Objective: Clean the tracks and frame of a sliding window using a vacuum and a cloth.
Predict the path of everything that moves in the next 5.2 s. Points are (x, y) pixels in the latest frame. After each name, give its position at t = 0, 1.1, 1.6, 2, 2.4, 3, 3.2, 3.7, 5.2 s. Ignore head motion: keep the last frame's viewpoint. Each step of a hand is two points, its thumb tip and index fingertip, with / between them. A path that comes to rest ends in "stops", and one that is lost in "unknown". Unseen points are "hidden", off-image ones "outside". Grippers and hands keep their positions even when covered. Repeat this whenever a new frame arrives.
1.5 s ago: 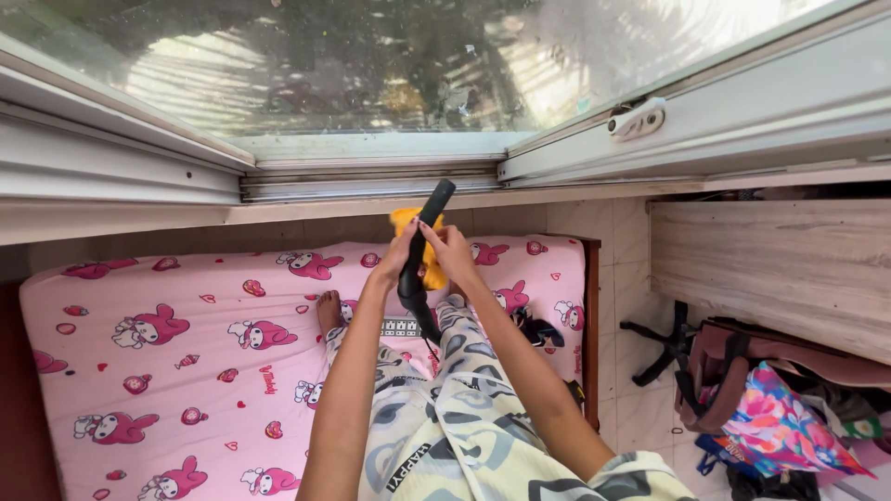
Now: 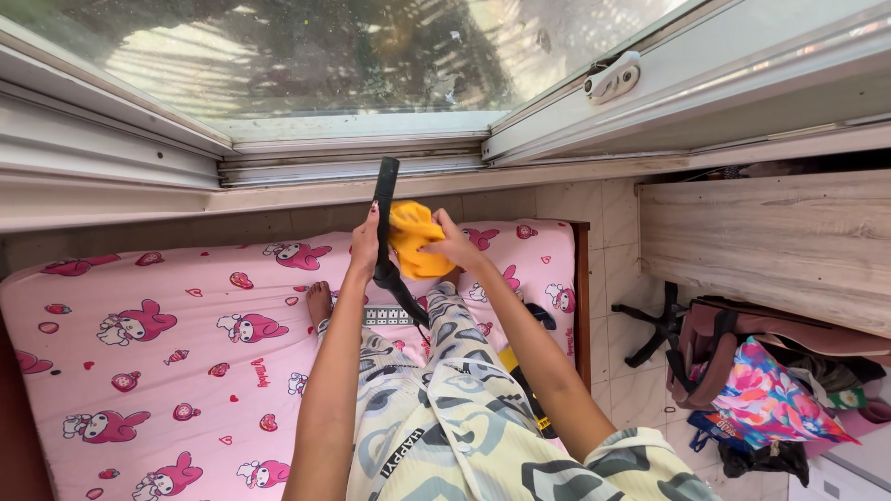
black vacuum crevice nozzle with hose: (383, 212) (394, 206) (396, 202) (389, 199) (387, 200) (405, 193) (404, 193) (404, 198) (382, 225)
yellow cloth: (418, 239) (446, 236) (428, 224) (433, 216) (437, 219) (430, 214) (421, 212) (428, 219) (454, 204)
left hand: (373, 208)/(392, 226) (385, 203)/(404, 230) (388, 202)/(407, 219) (376, 199)/(397, 223) (375, 199)/(400, 217) (395, 193)/(421, 208) (392, 192)/(420, 208) (393, 193)/(418, 213) (371, 222)/(397, 240)
right hand: (428, 244)/(424, 225) (445, 199)/(439, 203) (449, 188)/(435, 197) (471, 191)/(455, 183) (477, 195)/(469, 190) (444, 191)/(440, 187) (431, 198)/(439, 184) (434, 196)/(432, 198) (454, 177)/(456, 166)

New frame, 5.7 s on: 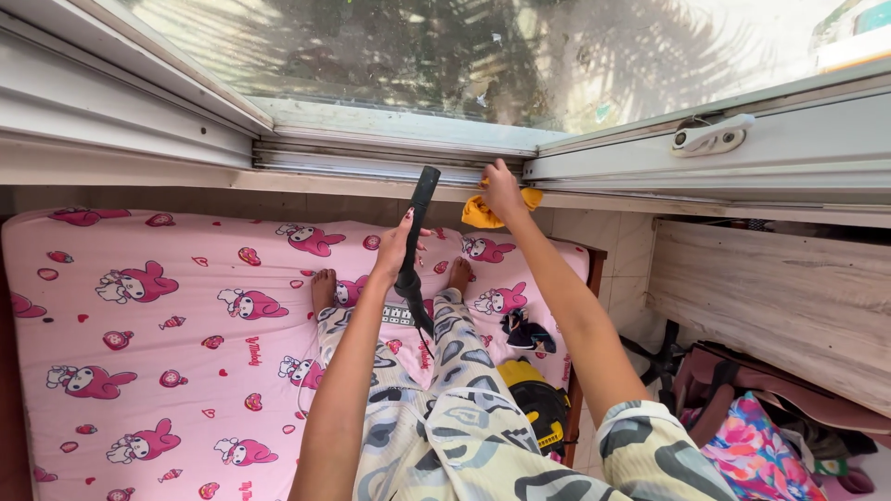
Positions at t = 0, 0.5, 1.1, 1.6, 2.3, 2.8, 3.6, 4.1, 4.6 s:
yellow cloth: (486, 210) (479, 213) (474, 218) (460, 212) (419, 210) (437, 210) (441, 241) (438, 226) (443, 244)
left hand: (408, 214)/(428, 235) (407, 217)/(426, 237) (405, 217)/(424, 237) (402, 216)/(423, 237) (395, 220)/(416, 238) (393, 220)/(418, 241) (427, 233)/(429, 229) (426, 242)/(422, 247) (424, 245)/(419, 250)
right hand: (487, 187)/(486, 177) (485, 189)/(484, 179) (482, 199)/(475, 188) (477, 198)/(481, 172) (433, 196)/(448, 185) (455, 190)/(464, 179) (448, 225)/(453, 218) (433, 252)/(434, 228) (463, 245)/(468, 227)

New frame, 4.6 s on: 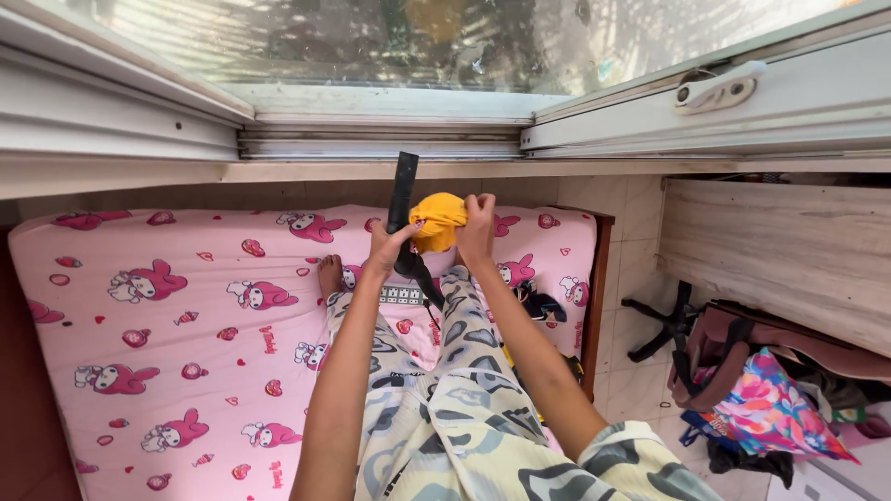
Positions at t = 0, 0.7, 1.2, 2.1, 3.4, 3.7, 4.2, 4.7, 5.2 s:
yellow cloth: (437, 221) (451, 240) (438, 228) (486, 187) (461, 191) stops
left hand: (418, 224)/(414, 230) (419, 224)/(416, 228) (423, 222)/(424, 219) (421, 219)/(422, 216) (423, 219)/(424, 215) (423, 220)/(425, 216) (415, 219)/(417, 216) stops
right hand: (459, 221)/(462, 202) (465, 236)/(461, 209) (442, 220)/(441, 207) (493, 159)/(494, 150) (483, 159)/(487, 160) (477, 173)/(487, 158) (489, 163)/(493, 148) (480, 161)/(479, 153) (475, 156)/(479, 143)

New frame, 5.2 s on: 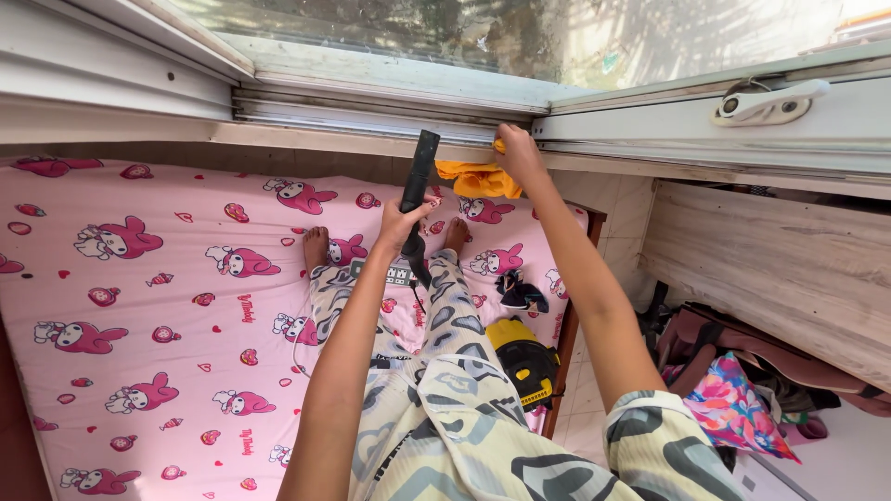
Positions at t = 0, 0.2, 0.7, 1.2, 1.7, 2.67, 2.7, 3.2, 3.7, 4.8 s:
yellow cloth: (480, 178) (481, 180) (477, 176) (479, 177) (475, 179) (475, 175) (473, 174) (464, 174) (453, 176) (415, 178)
left hand: (433, 206)/(433, 202) (432, 205)/(434, 201) (429, 205)/(431, 200) (429, 206)/(431, 201) (430, 208)/(432, 203) (432, 208)/(434, 203) (431, 208)/(433, 203) (431, 208)/(433, 204) (422, 212)/(424, 208) (415, 214)/(418, 210)
right hand: (496, 148)/(502, 136) (494, 149)/(496, 136) (501, 159)/(499, 147) (504, 150)/(508, 138) (496, 151)/(499, 145) (494, 142)/(500, 139) (495, 142)/(500, 139) (491, 150)/(493, 136) (481, 153)/(486, 148) (441, 150)/(444, 140)

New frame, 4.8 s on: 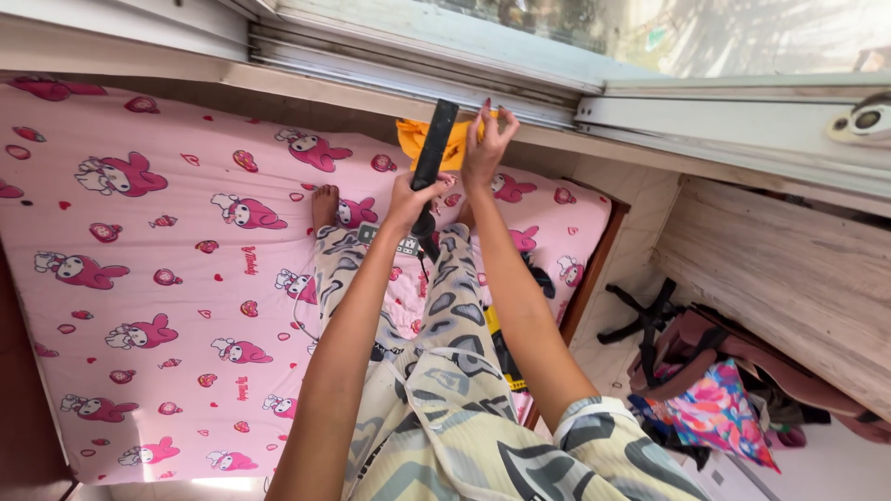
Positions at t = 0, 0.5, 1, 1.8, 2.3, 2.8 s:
black vacuum crevice nozzle with hose: (432, 154) (431, 155) (428, 152) (412, 159) (418, 160) (410, 157)
yellow cloth: (448, 143) (478, 146) (455, 150) (448, 141) (452, 140) (445, 136)
right hand: (480, 116)/(485, 105) (512, 127)/(516, 108) (477, 118)/(483, 102) (484, 115)/(488, 96) (477, 121)/(486, 94) (471, 115)/(473, 86)

